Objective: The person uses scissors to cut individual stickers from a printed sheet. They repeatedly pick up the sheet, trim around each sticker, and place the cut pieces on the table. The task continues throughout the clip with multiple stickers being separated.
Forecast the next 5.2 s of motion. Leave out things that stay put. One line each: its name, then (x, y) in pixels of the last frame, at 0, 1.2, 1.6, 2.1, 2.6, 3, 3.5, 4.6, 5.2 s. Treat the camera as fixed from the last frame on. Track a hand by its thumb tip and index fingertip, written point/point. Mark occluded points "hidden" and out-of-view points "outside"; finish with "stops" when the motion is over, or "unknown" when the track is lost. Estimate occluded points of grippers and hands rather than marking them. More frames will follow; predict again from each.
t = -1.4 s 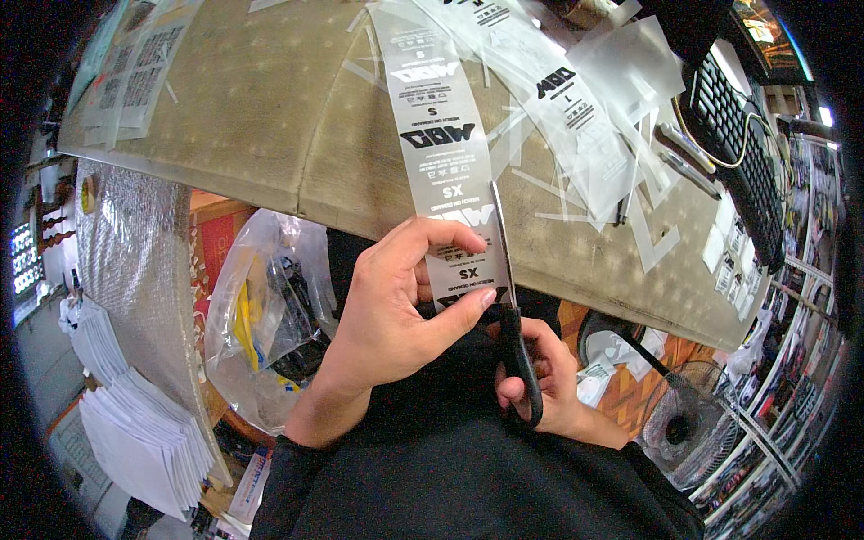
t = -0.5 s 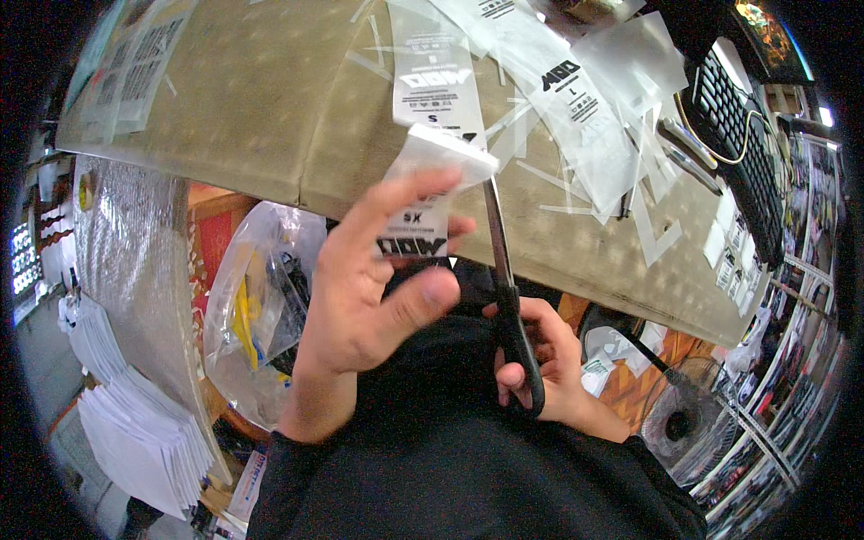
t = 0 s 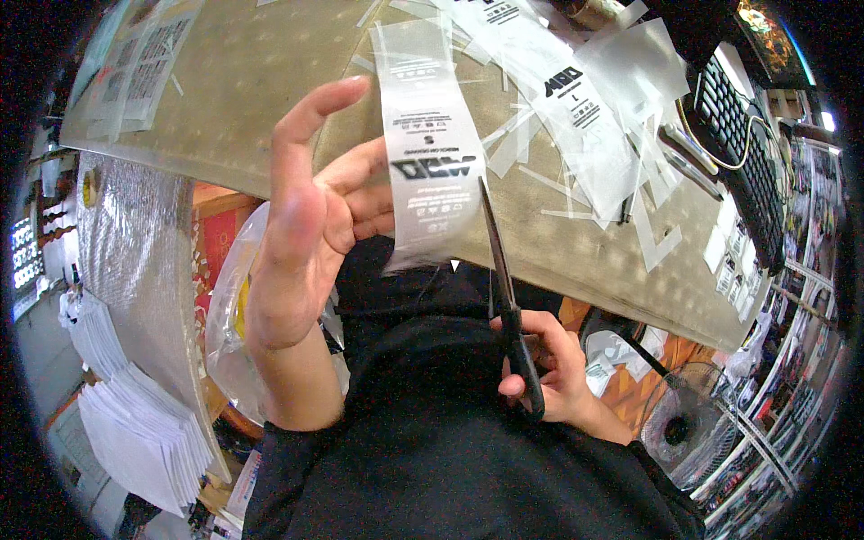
black-handled scissors: (510, 308) (511, 289) (507, 293) (511, 292) (543, 320) (541, 323) (542, 324) (593, 243) (579, 282)
translucent strip of printed size labels: (431, 155) (456, 202) (451, 209) (460, 215) (467, 224) (468, 264) (447, 281) (385, 54) (394, 45)
left hand: (290, 182)/(361, 85) (474, 256)/(453, 167) (472, 260)/(449, 164) (477, 264)/(463, 170) (431, 272)/(463, 188) (449, 294)/(490, 210) (451, 298)/(495, 213) outside (398, 14)/outside
right hand: (490, 392)/(502, 317) (501, 382)/(496, 304) (493, 383)/(495, 306) (489, 381)/(497, 307) (580, 401)/(532, 332) (567, 405)/(536, 335) (565, 404)/(538, 333) (584, 322)/(584, 264) (549, 363)/(557, 291)

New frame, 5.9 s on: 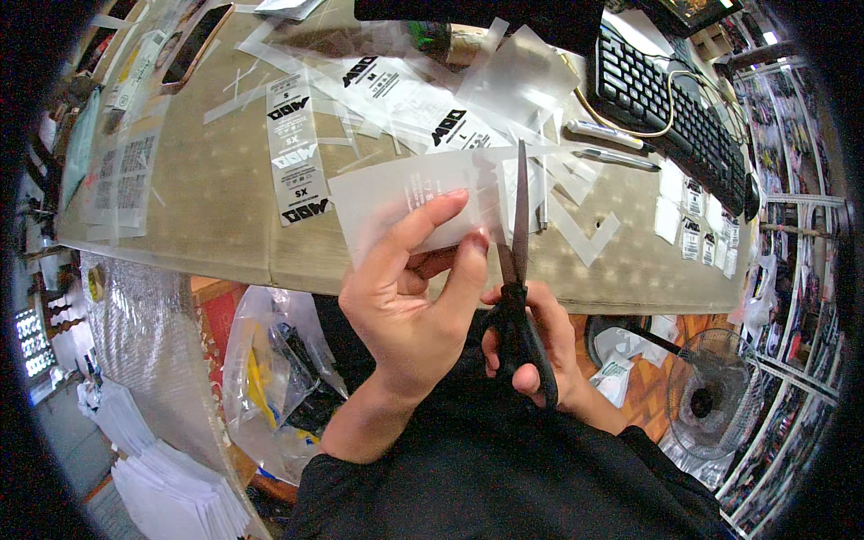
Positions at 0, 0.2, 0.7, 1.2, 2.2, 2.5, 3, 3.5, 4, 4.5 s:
black-handled scissors: (514, 289) (510, 289) (509, 283) (511, 285) (507, 290) (502, 303) (499, 293) (498, 292) (506, 274) (503, 314)
translucent label with white S print: (425, 200) (421, 202) (421, 201) (420, 203) (391, 181) (422, 189) (429, 196) (431, 196) (449, 200) (443, 207)
left hand: (472, 240)/(451, 196) (469, 239)/(449, 196) (474, 241)/(453, 195) (478, 244)/(457, 199) (428, 213)/(407, 189) (454, 241)/(437, 209) (462, 248)/(445, 216) (466, 252)/(444, 212) (464, 255)/(456, 227) (444, 239)/(433, 203)
right hand: (511, 381)/(494, 287) (499, 381)/(492, 289) (494, 372)/(489, 285) (484, 375)/(491, 289) (509, 368)/(492, 305) (501, 383)/(483, 307) (486, 376)/(482, 299) (472, 374)/(484, 301) (479, 352)/(486, 289) (508, 395)/(484, 319)

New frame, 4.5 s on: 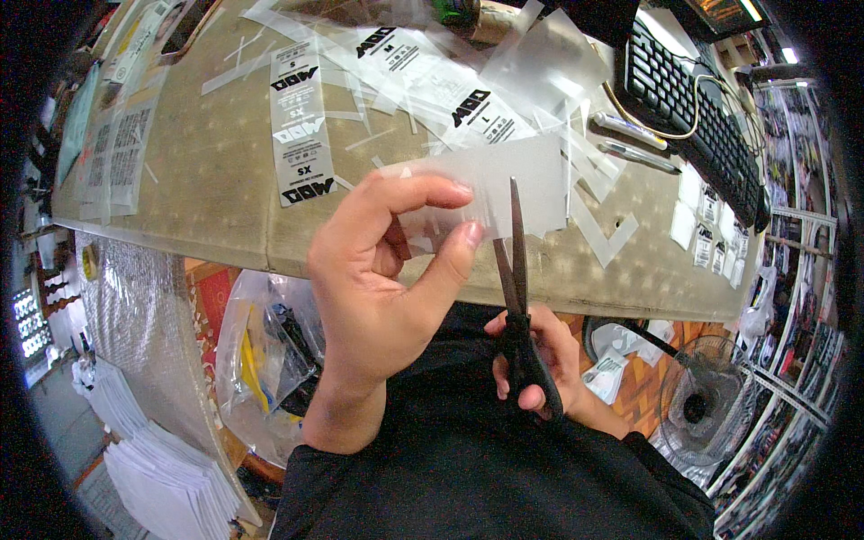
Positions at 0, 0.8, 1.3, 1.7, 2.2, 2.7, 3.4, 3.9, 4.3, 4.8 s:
black-handled scissors: (517, 313) (517, 303) (536, 284) (530, 293) (517, 303) (523, 294) (516, 278) (515, 277) (516, 276) (514, 263)
translucent label with white S print: (466, 196) (470, 213) (468, 207) (433, 182) (462, 204) (456, 175) (458, 190) (456, 193) (460, 192) (468, 191)
left hand: (463, 232)/(455, 191) (479, 240)/(474, 205) (473, 247)/(480, 208) (418, 194)/(425, 172) (413, 232)/(450, 191) (460, 206)/(443, 169) (488, 219)/(456, 176) (487, 219)/(456, 176) (489, 221)/(460, 175) (491, 223)/(452, 167)
right hand: (519, 402)/(495, 316) (496, 393)/(496, 306) (507, 370)/(509, 297) (542, 373)/(511, 305) (534, 393)/(490, 312) (536, 384)/(496, 301) (501, 374)/(493, 283) (493, 373)/(493, 284) (491, 372)/(497, 286) (486, 345)/(495, 279)

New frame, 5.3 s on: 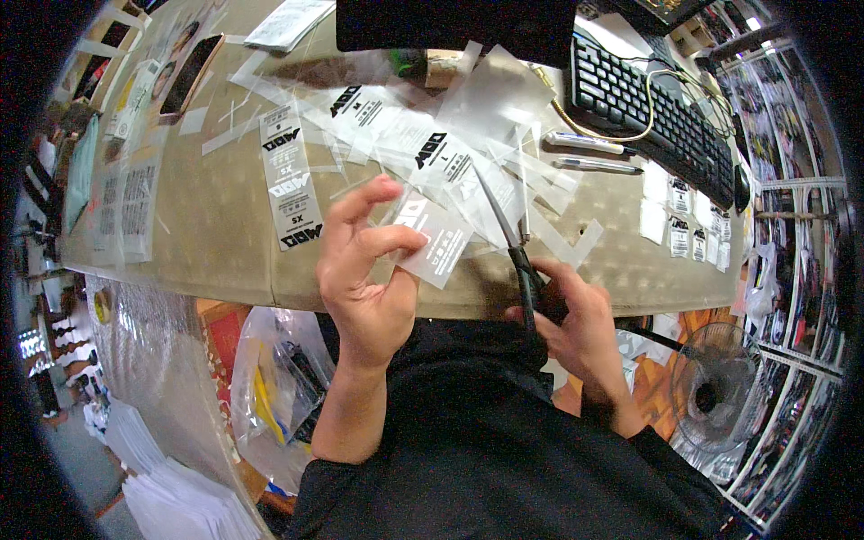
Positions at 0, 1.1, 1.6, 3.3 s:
translucent label with white S print: (429, 238) (720, 257) (734, 278) (683, 234)
right hand: (518, 312)/(534, 268) (729, 271)/(736, 267) (740, 290)/(747, 289) (682, 251)/(682, 218)

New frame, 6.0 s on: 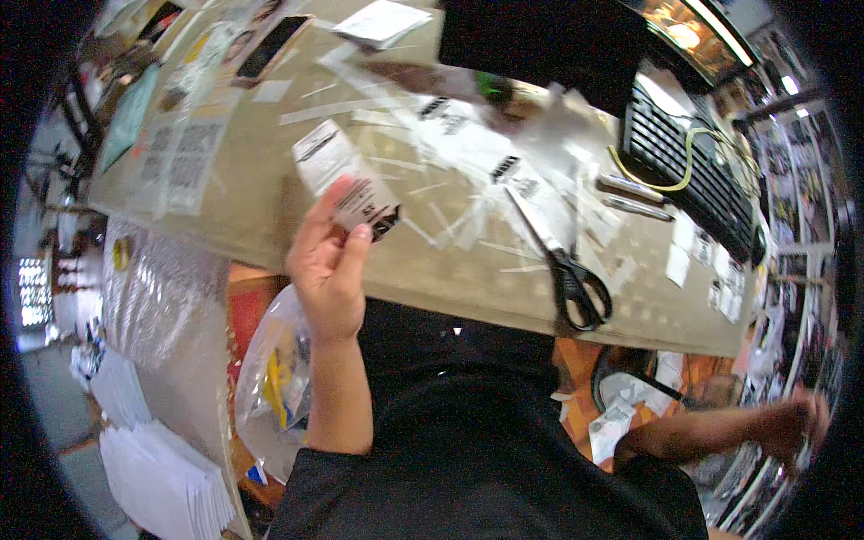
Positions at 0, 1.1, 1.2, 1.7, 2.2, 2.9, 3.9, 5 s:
black-handled scissors: (558, 261) (582, 278) (571, 294) (510, 342) (510, 322) (511, 316) (505, 306) (584, 311)
translucent strip of printed size labels: (344, 182) (410, 197) (427, 208) (443, 245) (461, 255) (456, 254) (390, 244) (383, 228)
left hand: (360, 228)/(345, 185) (455, 237)/(425, 196) (450, 239)/(433, 203) (478, 270)/(459, 228) (489, 283)/(467, 237) (494, 281)/(477, 237) (445, 271)/(410, 215) (499, 249)/(499, 223)
right hand: (796, 446)/(811, 414) (564, 356)/(589, 329) (553, 375)/(572, 332) (521, 438)/(501, 329) (503, 426)/(505, 311) (499, 406)/(506, 308) (491, 367)/(504, 310) (560, 359)/(579, 313)

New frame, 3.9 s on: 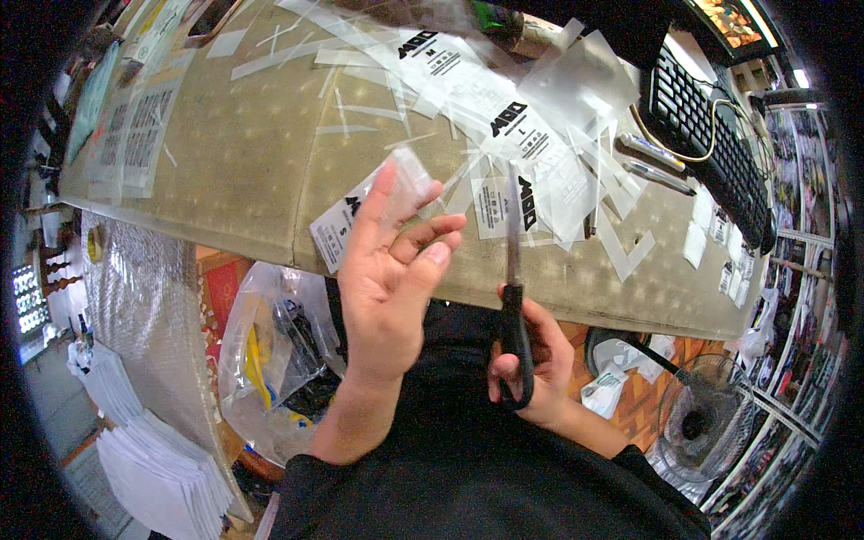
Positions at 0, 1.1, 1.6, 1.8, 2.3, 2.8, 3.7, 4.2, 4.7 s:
black-handled scissors: (513, 290) (605, 299) (608, 300) (608, 305) (561, 285) (567, 281) (575, 319) stops
translucent strip of printed size labels: (370, 209) (362, 188) stops
translucent label with black XS print: (502, 205) (522, 203) (538, 218) (545, 224) (473, 216) (483, 227) (553, 207) (551, 230) (548, 229)
left hand: (439, 247)/(395, 172) (508, 217)/(509, 185) (518, 211)/(516, 194) (521, 230)/(521, 208) (460, 222)/(473, 198) (444, 222)/(468, 204) (544, 236)/(523, 169) (546, 260)/(531, 191) (544, 258)/(524, 188)
right hand: (492, 361)/(510, 290) (571, 351)/(594, 295) (592, 348)/(604, 290) (583, 347)/(602, 293) (541, 350)/(579, 279) (538, 347)/(564, 267) (556, 413)/(539, 287) (554, 415)/(543, 290) (522, 412)/(538, 296)

